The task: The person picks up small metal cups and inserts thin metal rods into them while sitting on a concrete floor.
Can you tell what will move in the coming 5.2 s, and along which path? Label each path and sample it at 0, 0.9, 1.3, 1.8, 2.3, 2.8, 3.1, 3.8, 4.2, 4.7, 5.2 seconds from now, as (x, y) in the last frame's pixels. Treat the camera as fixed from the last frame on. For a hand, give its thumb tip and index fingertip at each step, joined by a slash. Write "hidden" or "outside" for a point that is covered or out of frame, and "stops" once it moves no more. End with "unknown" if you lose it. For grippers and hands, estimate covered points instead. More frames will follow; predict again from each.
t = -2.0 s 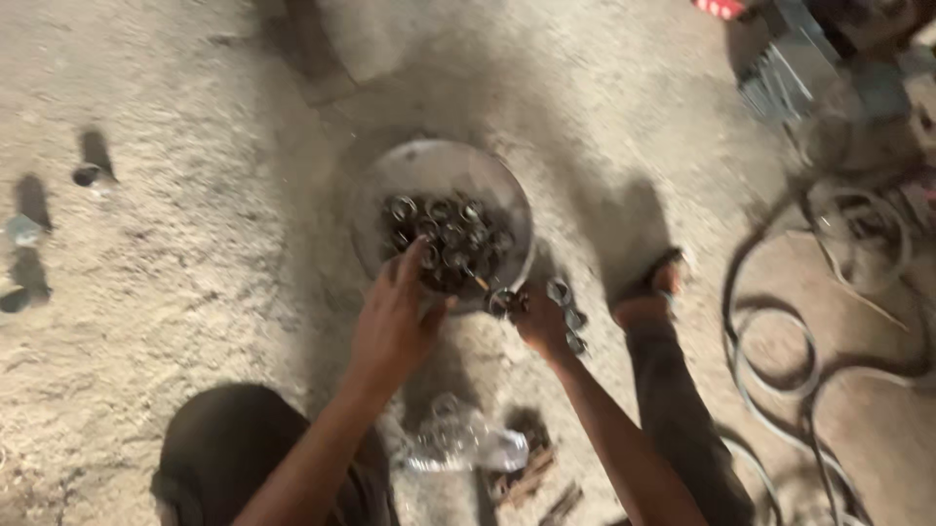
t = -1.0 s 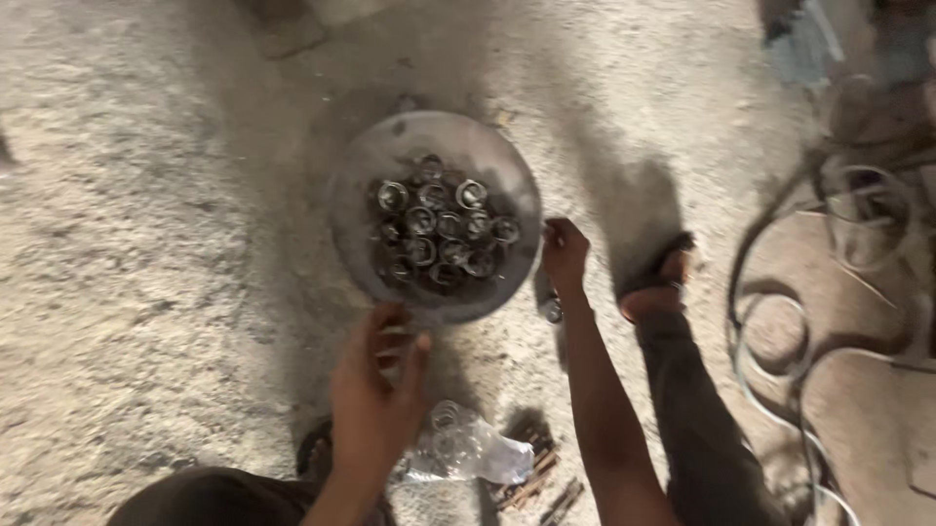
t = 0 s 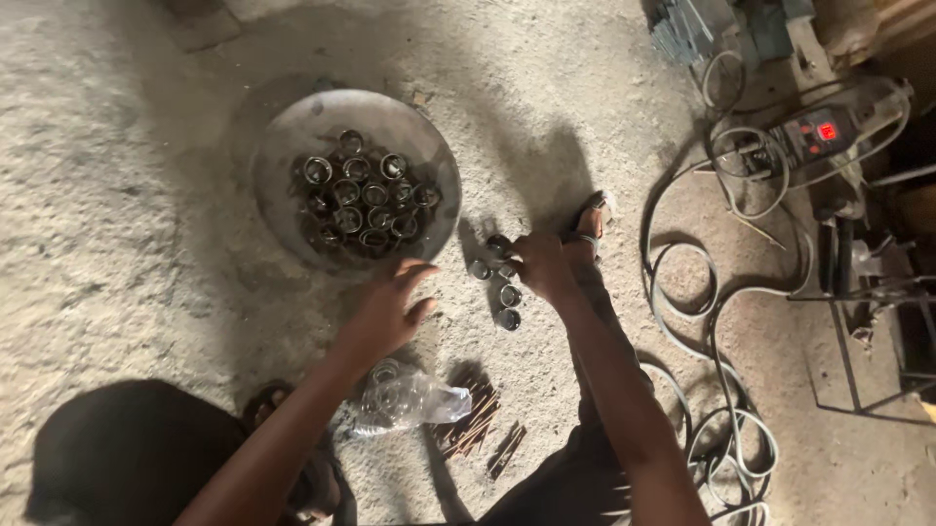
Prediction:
small metal cup: (499, 245) (420, 244) (419, 243) (425, 256) (428, 263) (441, 284) (451, 293) (449, 296) (453, 297) (453, 300) (325, 226)
thin metal rod: hidden hidden hidden (474, 303) (475, 309) (472, 317) (468, 316) (467, 318) (470, 319) (455, 303) (325, 227)
left hand: (432, 301)/(432, 265) (430, 271)/(417, 260) (428, 271)/(420, 254) (431, 288)/(425, 270) (433, 296)/(431, 277) (439, 310)/(445, 301) (444, 320)/(450, 304) (443, 321)/(449, 306) (448, 326)/(457, 311) (446, 326)/(453, 312) (322, 243)/(324, 233)
right hand: (509, 264)/(505, 255) (454, 375)/(449, 369) (469, 371)/(468, 365) (493, 345)/(491, 318) (493, 345)/(492, 324) (488, 340)/(484, 327) (479, 339)/(476, 324) (479, 341)/(476, 329) (482, 340)/(480, 331) (474, 329)/(476, 321) (477, 318)/(480, 313)

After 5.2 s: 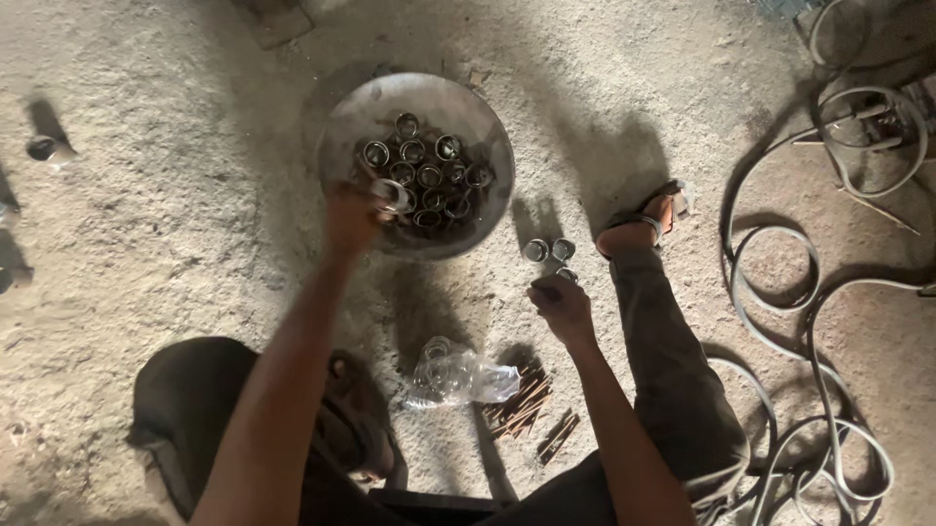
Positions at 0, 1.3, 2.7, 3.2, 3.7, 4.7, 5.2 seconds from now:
small metal cup: (388, 196) (353, 176) stops
small metal cup: hidden (563, 314) (443, 282) (510, 341) (456, 272) (513, 358) (529, 367)
thin metal rod: hidden hidden hidden (527, 284) (496, 284) (502, 321) (506, 316)
left hand: (384, 213)/(386, 202) (493, 286)/(484, 246) (463, 288)/(452, 263) (491, 339)/(498, 328) (466, 270)/(445, 250) (496, 324)/(491, 300) (500, 328)/(501, 314)
right hand: (529, 292)/(533, 288) (564, 308)/(569, 311) (544, 293)/(539, 294) (522, 311)/(507, 305) (513, 327)/(509, 327) (511, 346)/(504, 339) (515, 331)/(511, 330)

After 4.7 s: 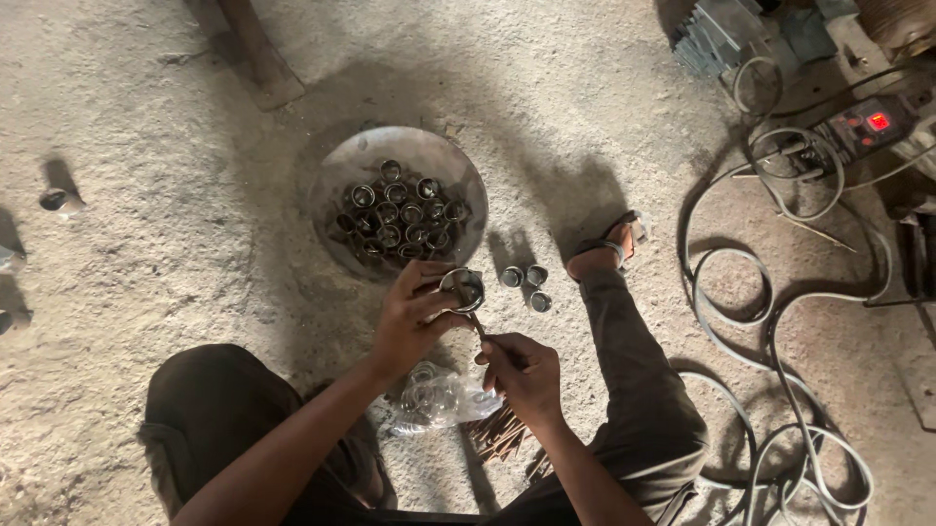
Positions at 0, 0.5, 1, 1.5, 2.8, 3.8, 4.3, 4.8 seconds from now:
small metal cup: (462, 289) (475, 302) (471, 303) (454, 172) (429, 158) stops
small metal cup: (512, 276) (512, 276) (512, 276) hidden (492, 281) (448, 239) (431, 230) (423, 233)
thin metal rod: (478, 327) (482, 324) (467, 291) (460, 180) hidden hidden hidden hidden
left hand: (470, 322)/(464, 301) (475, 329)/(475, 315) (471, 321)/(473, 289) (398, 241)/(377, 223) (470, 293)/(457, 244) (459, 269)/(448, 246) (443, 256)/(433, 240) (433, 255)/(426, 243)
right hand: (487, 348)/(482, 344) (490, 335)/(487, 336) (486, 311)/(486, 311) (470, 182)/(474, 179) (507, 280)/(502, 275) (518, 394)/(513, 387) (509, 389)/(502, 383) (544, 329)/(538, 322)

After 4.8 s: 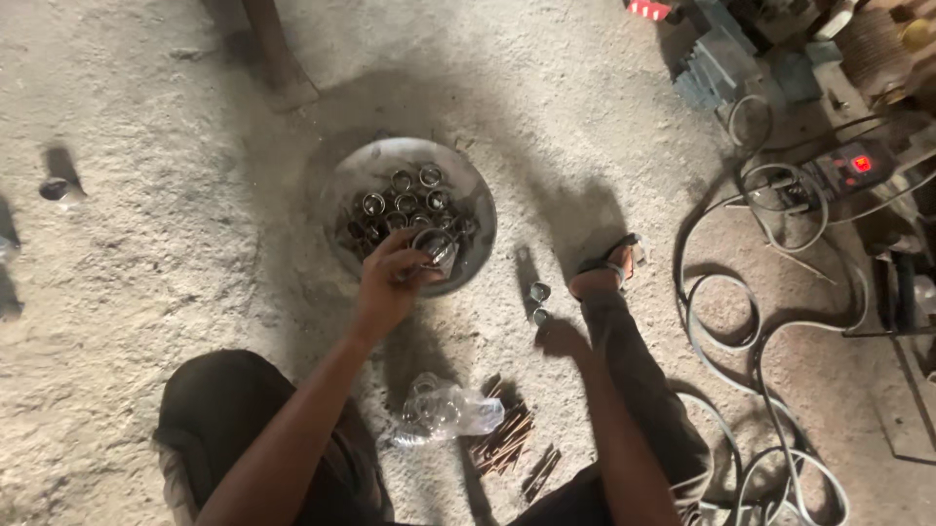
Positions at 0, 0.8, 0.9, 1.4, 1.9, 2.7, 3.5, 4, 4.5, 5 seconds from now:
small metal cup: (430, 248) (443, 256) (440, 253) (444, 254) (474, 284) (477, 315) (360, 184) (371, 173) stops
small metal cup: (541, 316) (541, 316) (541, 316) (541, 316) (541, 316) (541, 316) (541, 316) (541, 316) (537, 308) (500, 301)
thin metal rod: hidden (492, 307) (486, 311) (489, 308) (494, 310) (477, 303) (361, 173) (378, 155) stops
left hand: (438, 270)/(432, 258) (444, 278)/(441, 261) (444, 276)/(441, 259) (451, 278)/(446, 261) (476, 309)/(471, 295) (467, 337)/(474, 324) (344, 191)/(356, 185) (360, 195)/(375, 180) (456, 335)/(471, 304) (479, 327)/(478, 316)
right hand: (536, 342)/(530, 334) (505, 339)/(501, 331) (503, 341)/(499, 333) (507, 342)/(504, 334) (510, 341)/(508, 334) (492, 343)/(491, 334) (553, 336)/(553, 326) (574, 328)/(574, 314) (537, 311)/(537, 313) (511, 283)/(507, 288)

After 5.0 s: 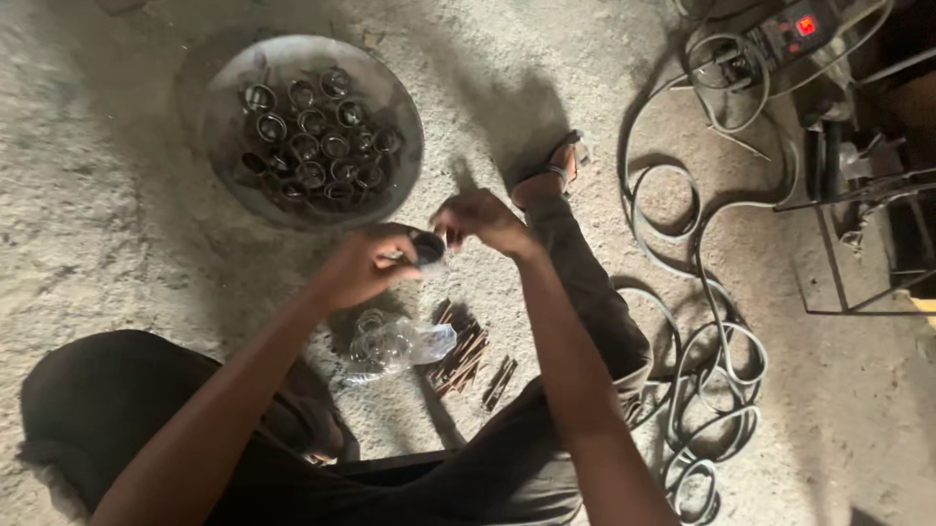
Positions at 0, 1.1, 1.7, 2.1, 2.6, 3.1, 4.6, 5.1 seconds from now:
small metal cup: (424, 250) (363, 197) (355, 194) (361, 195) (342, 191) (363, 203) (363, 202) (370, 211)
thin metal rod: hidden hidden hidden hidden (441, 258) (423, 248) (421, 239) (419, 249)
left hand: (416, 274)/(413, 262) (378, 223)/(374, 206) (369, 213)/(366, 199) (370, 218)/(367, 202) (362, 211)/(357, 197) (373, 219)/(370, 205) (368, 220)/(367, 205) (380, 225)/(379, 212)
right hand: (445, 221)/(442, 226) (442, 321)/(439, 310) (458, 301)/(441, 291) (449, 312)/(444, 303) (450, 265)/(448, 265) (444, 272)/(438, 264) (448, 277)/(445, 261) (442, 287)/(440, 277)

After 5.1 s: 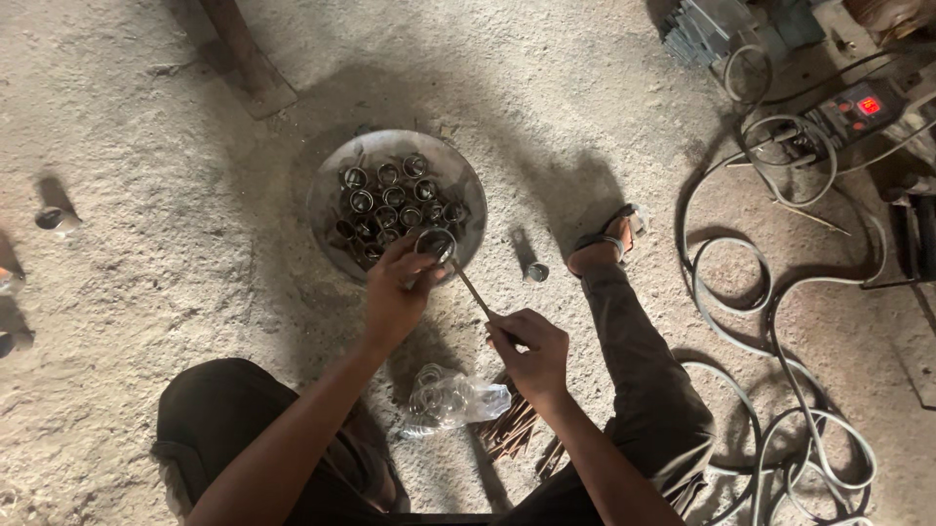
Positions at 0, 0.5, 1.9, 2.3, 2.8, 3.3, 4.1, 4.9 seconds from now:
small metal cup: (434, 248) (459, 270) (475, 296) (472, 294) (366, 211) (307, 193) (313, 187) (313, 187)
small metal cup: (537, 272) (537, 272) (537, 272) (537, 272) (537, 272) (537, 272) (477, 289) (425, 261)
thin metal rod: (474, 292) (481, 301) (479, 297) (476, 290) (370, 216) hidden hidden hidden
left hand: (441, 271)/(441, 259) (457, 294)/(460, 282) (470, 321)/(475, 309) (465, 320)/(478, 305) (355, 234)/(362, 222) (303, 204)/(317, 199) (450, 314)/(480, 273) (422, 267)/(431, 253)
right hand: (493, 327)/(491, 318) (493, 326)/(490, 316) (497, 318)/(496, 318) (493, 312)/(498, 294) (528, 305)/(529, 290) (546, 314)/(551, 319) (482, 284)/(480, 279) (478, 360)/(474, 355)

